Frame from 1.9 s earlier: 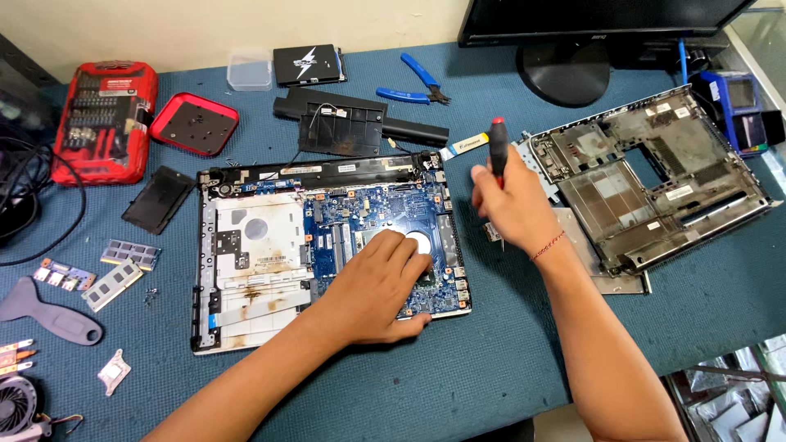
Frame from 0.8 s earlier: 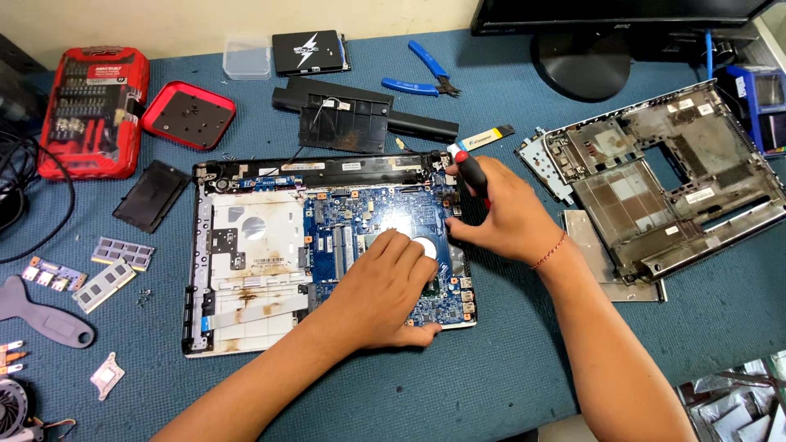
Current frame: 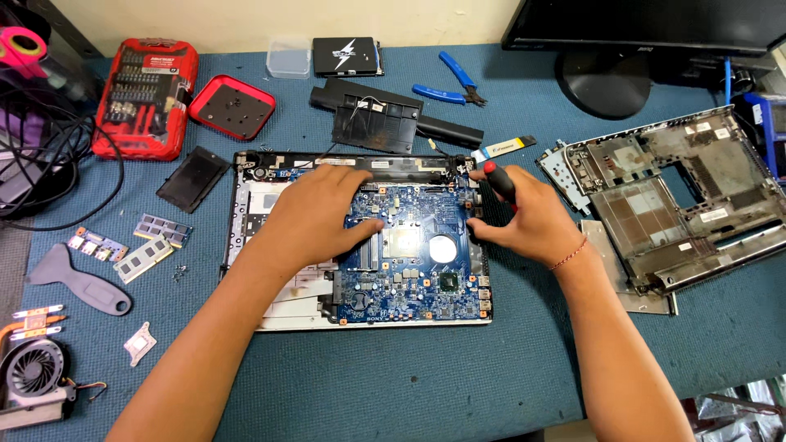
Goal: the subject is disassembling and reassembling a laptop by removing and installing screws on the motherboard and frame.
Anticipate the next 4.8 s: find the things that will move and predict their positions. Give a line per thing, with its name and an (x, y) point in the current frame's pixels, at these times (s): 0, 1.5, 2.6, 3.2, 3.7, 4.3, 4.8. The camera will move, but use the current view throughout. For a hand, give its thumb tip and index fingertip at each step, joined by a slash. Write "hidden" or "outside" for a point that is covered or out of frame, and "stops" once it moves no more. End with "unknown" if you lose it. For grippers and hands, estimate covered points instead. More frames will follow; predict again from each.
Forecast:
black and red screwdriver: (501, 185) (497, 189) (494, 192) (493, 256) (511, 293) (521, 298) (514, 306)
left hand: (373, 226)/(366, 179) (364, 188)/(367, 183) stops
right hand: (467, 219)/(482, 190) (461, 217)/(483, 201) (459, 216)/(486, 205) (489, 313)/(503, 275) (476, 323)/(511, 318) (478, 310)/(476, 285) (473, 311)/(511, 321)

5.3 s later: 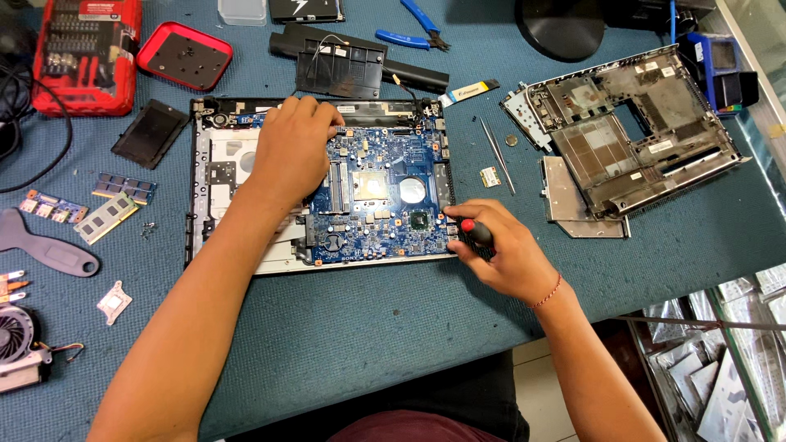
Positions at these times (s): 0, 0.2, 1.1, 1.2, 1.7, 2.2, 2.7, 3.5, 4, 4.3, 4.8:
black and red screwdriver: (479, 235) (481, 232) (493, 237) (488, 236) (476, 215) (476, 218) (479, 221) (483, 219) (499, 223) (508, 214) (498, 213)
left hand: (333, 128)/(334, 125) (333, 129)/(334, 125) (410, 258)/(425, 232) (408, 258)/(421, 232) (397, 247)/(425, 235) (426, 260)/(426, 257) (421, 269)/(419, 266) (409, 254)/(416, 257) (403, 259)/(414, 257) (402, 258)/(417, 251) (405, 261)/(420, 252)
right hand: (449, 241)/(472, 241) (449, 244)/(475, 243) (455, 269)/(479, 228) (454, 273)/(478, 232) (441, 266)/(462, 203) (441, 265)/(453, 211) (442, 265)/(454, 209) (444, 265)/(455, 211) (444, 262)/(463, 201) (464, 244)/(494, 230) (464, 244)/(484, 232)

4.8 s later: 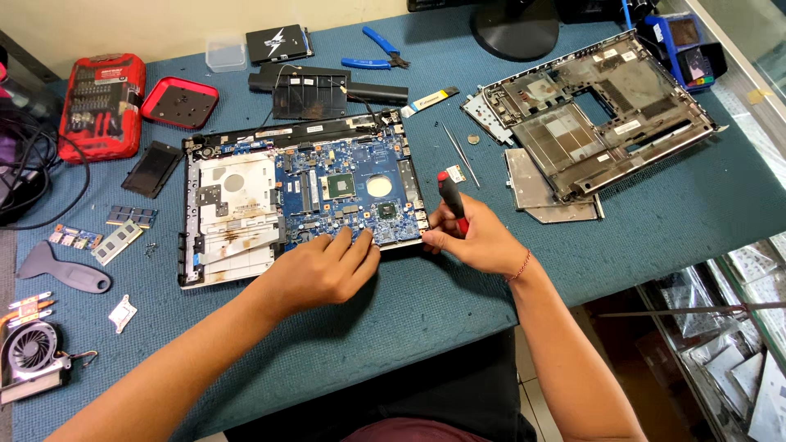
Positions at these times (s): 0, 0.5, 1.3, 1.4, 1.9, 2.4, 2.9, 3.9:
black and red screwdriver: (454, 204) (456, 206) (453, 203) (450, 203) (460, 54) (450, 98) (463, 79) (430, 134)
left hand: (364, 255)/(378, 245) (361, 248)/(376, 240) (360, 248)/(375, 241) (361, 250)/(374, 242) (373, 250)/(381, 202) (318, 168)/(305, 136) (318, 164)/(308, 140) (316, 162)/(303, 153)
right hand: (426, 237)/(444, 224) (431, 233)/(448, 226) (429, 237)/(445, 225) (430, 239)/(446, 224) (458, 73)/(455, 80) (447, 100)/(441, 106) (458, 74)/(459, 65) (423, 130)/(416, 107)

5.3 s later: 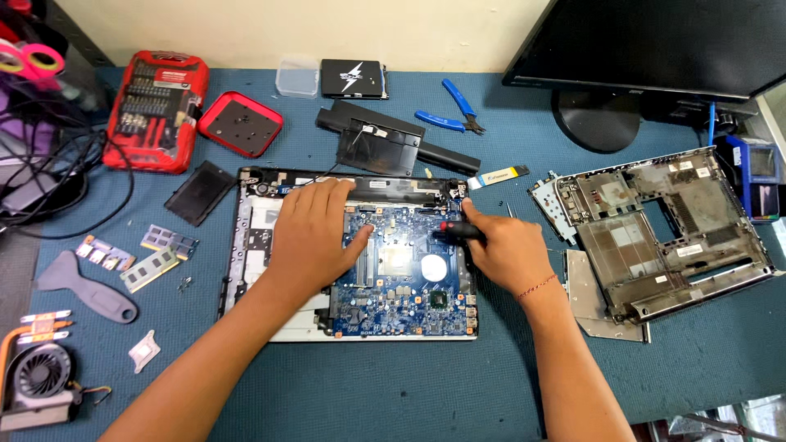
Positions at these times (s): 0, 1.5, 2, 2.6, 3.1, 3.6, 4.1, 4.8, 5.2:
black and red screwdriver: (464, 231) (509, 193) (380, 132) (367, 139) stops
thin black antenna wires: (348, 150) (348, 150) (269, 155) (317, 163) (323, 165) (329, 170) (314, 165) (253, 143) (254, 145)
left hand: (368, 223)/(351, 184) (278, 218)/(285, 202) (270, 197)/(282, 185) (302, 208)/(301, 200) (327, 219)/(323, 218) (322, 213)/(317, 221) (304, 204)/(302, 212) (289, 203)/(288, 198) (290, 207)/(289, 199)
right hand: (475, 236)/(465, 209) (511, 211)/(495, 203) (363, 136)/(380, 117) (352, 144)/(369, 131) (352, 141)/(369, 127) (351, 138)/(366, 125) (357, 136)/(370, 124) stops

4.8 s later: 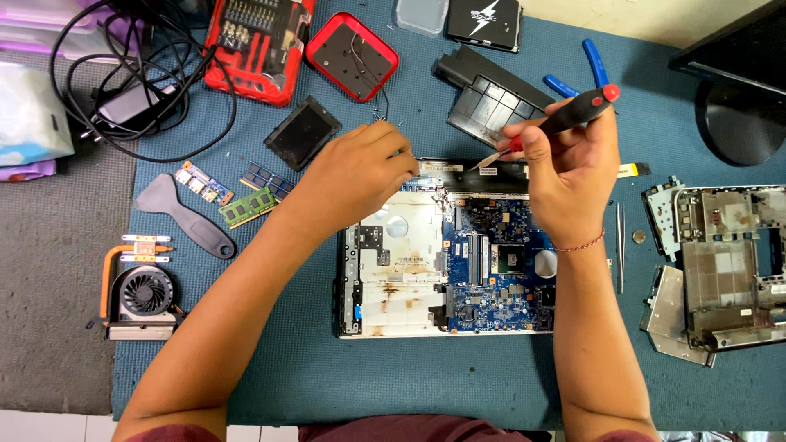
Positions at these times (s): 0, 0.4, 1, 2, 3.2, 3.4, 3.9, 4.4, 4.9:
black and red screwdriver: (545, 128) (539, 128) (536, 130) (540, 131) (548, 128) (542, 131) (524, 138) (427, 139) (421, 142)
thin black antenna wires: (378, 92) (377, 95) (376, 96) (379, 93) (406, 95) stops
left hand: (410, 172)/(410, 165) (409, 175)/(410, 166) (408, 177)/(411, 165) (404, 173)/(414, 162) (360, 214)/(392, 146) (367, 218)/(392, 148) (364, 197)/(389, 153) (355, 173)/(386, 153) (347, 166)/(371, 151)
right hand: (530, 127)/(549, 113) (531, 123)/(546, 110) (531, 123)/(547, 111) (533, 124)/(550, 115) (538, 123)/(557, 116) (532, 125)/(552, 116) (511, 137)/(527, 128) (405, 144)/(428, 128) (403, 148)/(423, 130)

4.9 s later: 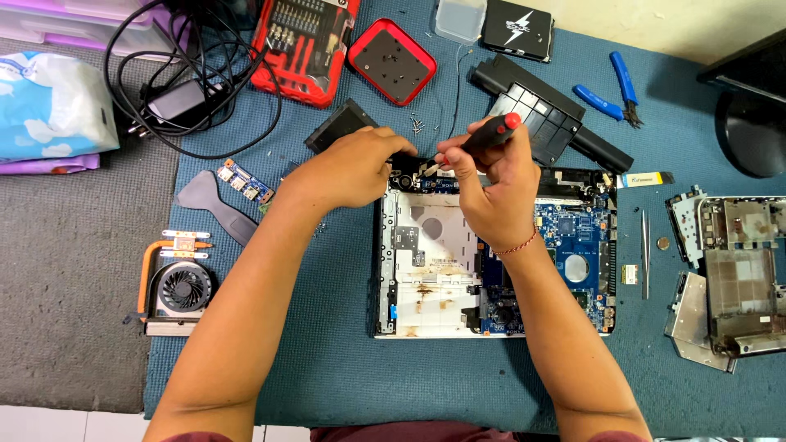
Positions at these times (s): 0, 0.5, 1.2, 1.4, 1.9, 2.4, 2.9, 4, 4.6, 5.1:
black and red screwdriver: (472, 144) (470, 144) (472, 145) (473, 144) (473, 145) (462, 153) (459, 150) (463, 161) stops
left hand: (387, 167)/(410, 153) (385, 167)/(410, 150) (386, 166)/(411, 148) (387, 166)/(410, 151) (388, 167)/(411, 151) (386, 169)/(410, 151) (466, 176)/(504, 137) (496, 166)/(477, 155) (476, 171)/(485, 146) (483, 164)/(482, 151)
right hand: (454, 150)/(473, 132) (449, 153)/(470, 131) (451, 153)/(468, 132) (451, 152)/(469, 131) (453, 152)/(470, 129) (439, 159)/(469, 145) (438, 166)/(451, 159) (439, 164)/(460, 161) (443, 163)/(453, 142) (454, 164)/(445, 147)

